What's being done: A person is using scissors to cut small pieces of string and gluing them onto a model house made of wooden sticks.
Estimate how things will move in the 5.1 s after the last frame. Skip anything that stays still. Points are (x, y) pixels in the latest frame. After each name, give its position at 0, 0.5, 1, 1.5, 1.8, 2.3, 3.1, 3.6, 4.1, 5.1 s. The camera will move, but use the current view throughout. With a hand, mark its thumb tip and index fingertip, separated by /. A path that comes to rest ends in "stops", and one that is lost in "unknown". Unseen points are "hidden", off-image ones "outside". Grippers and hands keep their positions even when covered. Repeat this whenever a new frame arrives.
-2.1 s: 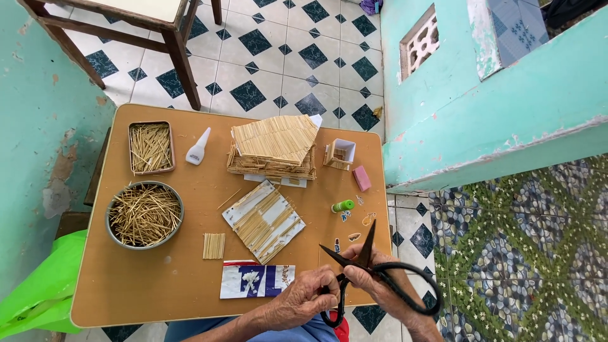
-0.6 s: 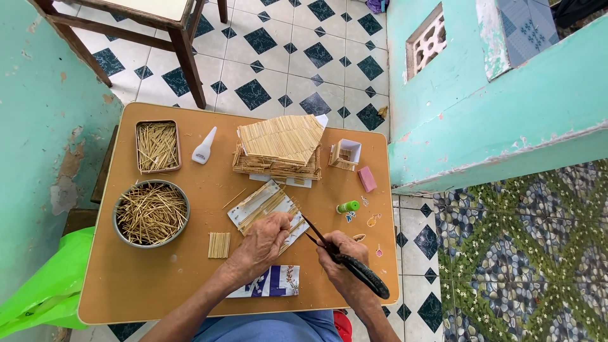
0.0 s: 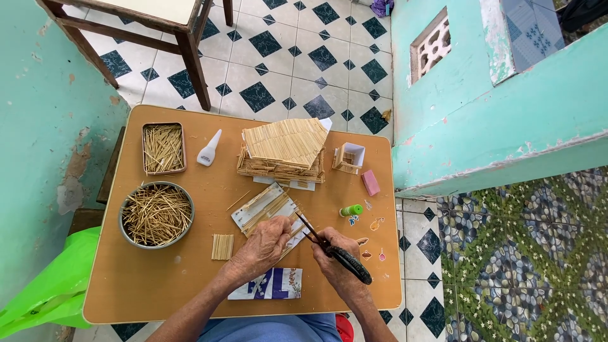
large black scissors: (333, 251) (330, 248) (324, 237) (307, 263) (314, 249) (297, 239) (378, 272) (374, 299) (391, 292) (397, 291)
left hand: (285, 233)/(284, 238) (285, 234)/(283, 239) (286, 236)/(286, 240) (284, 240)/(286, 242) (285, 238)/(285, 242) (284, 240)/(292, 224) (286, 238)/(288, 242) (334, 283)/(337, 282) (379, 330)/(382, 329) (384, 318)/(382, 318)
right hand: (312, 244)/(315, 242) (313, 243)/(314, 241) (311, 236)/(314, 238) (302, 249)/(304, 251) (307, 237)/(307, 239) (300, 232)/(301, 236) (346, 261)/(348, 257) (363, 285)/(364, 273) (400, 271)/(402, 265) (408, 296)/(398, 270)

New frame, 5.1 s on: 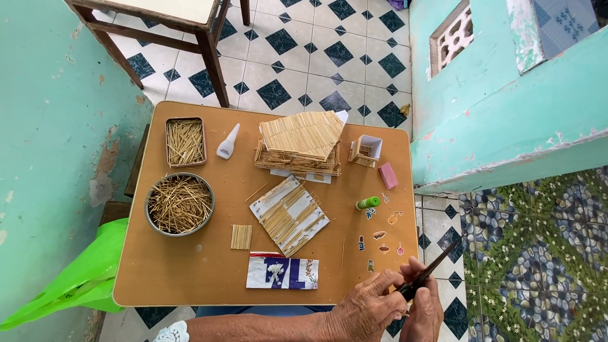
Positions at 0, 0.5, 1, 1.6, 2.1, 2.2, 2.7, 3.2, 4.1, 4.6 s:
large black scissors: (414, 283) (410, 283) (383, 279) (380, 272) (379, 265) stops
left hand: (401, 309)/(399, 309) (395, 304)/(394, 312) (336, 217)/(338, 227) (324, 218)/(324, 224) (323, 218)/(326, 222) (320, 217)/(325, 221) (321, 221)/(322, 224) (323, 219)/(324, 222) (311, 224)/(310, 227) (309, 225)/(312, 235)
right hand: (426, 288)/(415, 263) (412, 272)/(416, 255) (369, 263)/(366, 263) (363, 253)/(373, 230) (361, 246)/(370, 229) (362, 243)/(369, 229) (328, 220)/(330, 215) (334, 215)/(336, 222) (329, 228)/(329, 228) (329, 226)/(328, 225)

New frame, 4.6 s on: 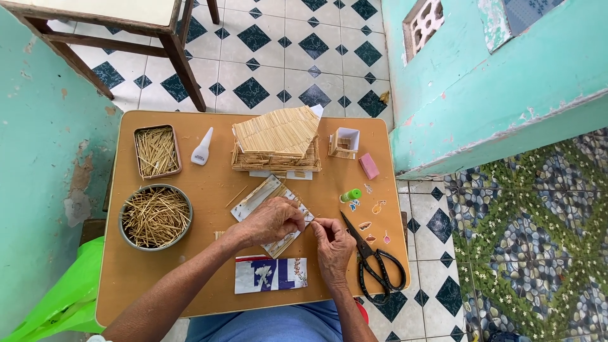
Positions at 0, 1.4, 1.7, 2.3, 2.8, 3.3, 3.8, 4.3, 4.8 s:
left hand: (295, 224)/(298, 233) (300, 219)/(303, 225) (299, 218)/(306, 220) (299, 219)/(300, 230) (303, 222)/(305, 225) (305, 218)/(306, 222) (303, 217)/(305, 221) (305, 223)/(303, 225) (304, 225)/(300, 223)
right hand: (315, 223)/(314, 221) (313, 221)/(315, 223) (313, 221)/(315, 222) (309, 221)/(314, 222) (305, 222)/(306, 225) (307, 222)/(309, 217) (305, 220)/(307, 217) (364, 255)/(361, 248) (450, 255)/(436, 228)

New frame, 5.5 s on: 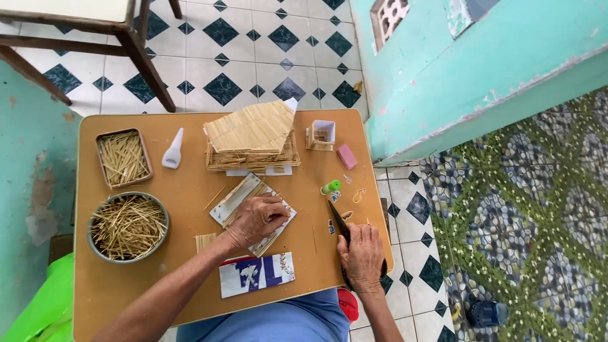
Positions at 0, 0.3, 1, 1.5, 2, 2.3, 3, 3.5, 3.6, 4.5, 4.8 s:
large black scissors: (351, 240) (333, 245) (322, 249) (327, 239) (332, 245) (316, 242) stops
right hand: (342, 235)/(350, 227) (326, 242)/(330, 230) (312, 249)/(317, 240) (316, 237)/(319, 228) (327, 244)/(321, 219) (309, 238)/(305, 213) (314, 233)/(311, 211) (309, 236)/(303, 211) (314, 234)/(312, 209) stops

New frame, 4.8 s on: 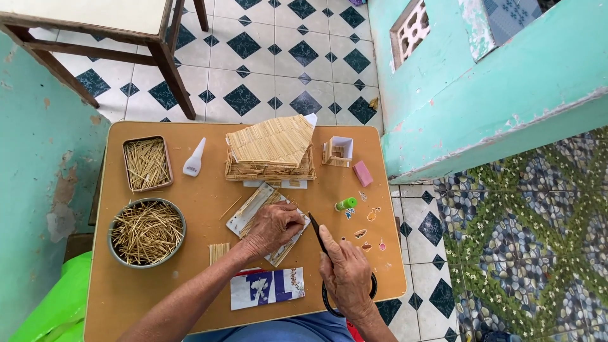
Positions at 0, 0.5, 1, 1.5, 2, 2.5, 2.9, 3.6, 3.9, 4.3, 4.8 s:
large black scissors: (331, 256) (340, 261) (345, 264) (342, 260) (345, 259) stops
right hand: (326, 252)/(325, 228) (333, 256)/(335, 233) (341, 261)/(342, 237) (339, 254)/(334, 232) (336, 253)/(334, 232) (307, 224)/(311, 225) (310, 220)/(313, 231) (307, 222)/(308, 224) (308, 222)/(305, 221) (355, 291)/(370, 274) (361, 294)/(366, 276)

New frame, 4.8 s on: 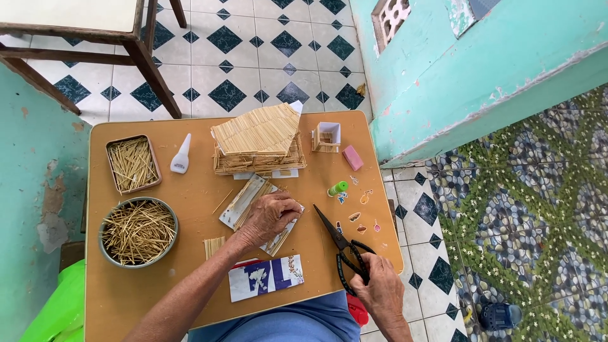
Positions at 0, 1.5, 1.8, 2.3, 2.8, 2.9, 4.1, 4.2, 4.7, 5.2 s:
large black scissors: (345, 247) (336, 244) (334, 244) (332, 243) (333, 244) (333, 242) (333, 244) (337, 245) (335, 245) (331, 245)
right hand: (360, 277)/(364, 259) (345, 268)/(352, 248) (344, 269)/(352, 248) (345, 267)/(348, 243) (347, 267)/(350, 244) (348, 266)/(351, 244) (346, 268)/(351, 245) (349, 267)/(356, 248) (346, 267)/(353, 247) (344, 270)/(348, 247)

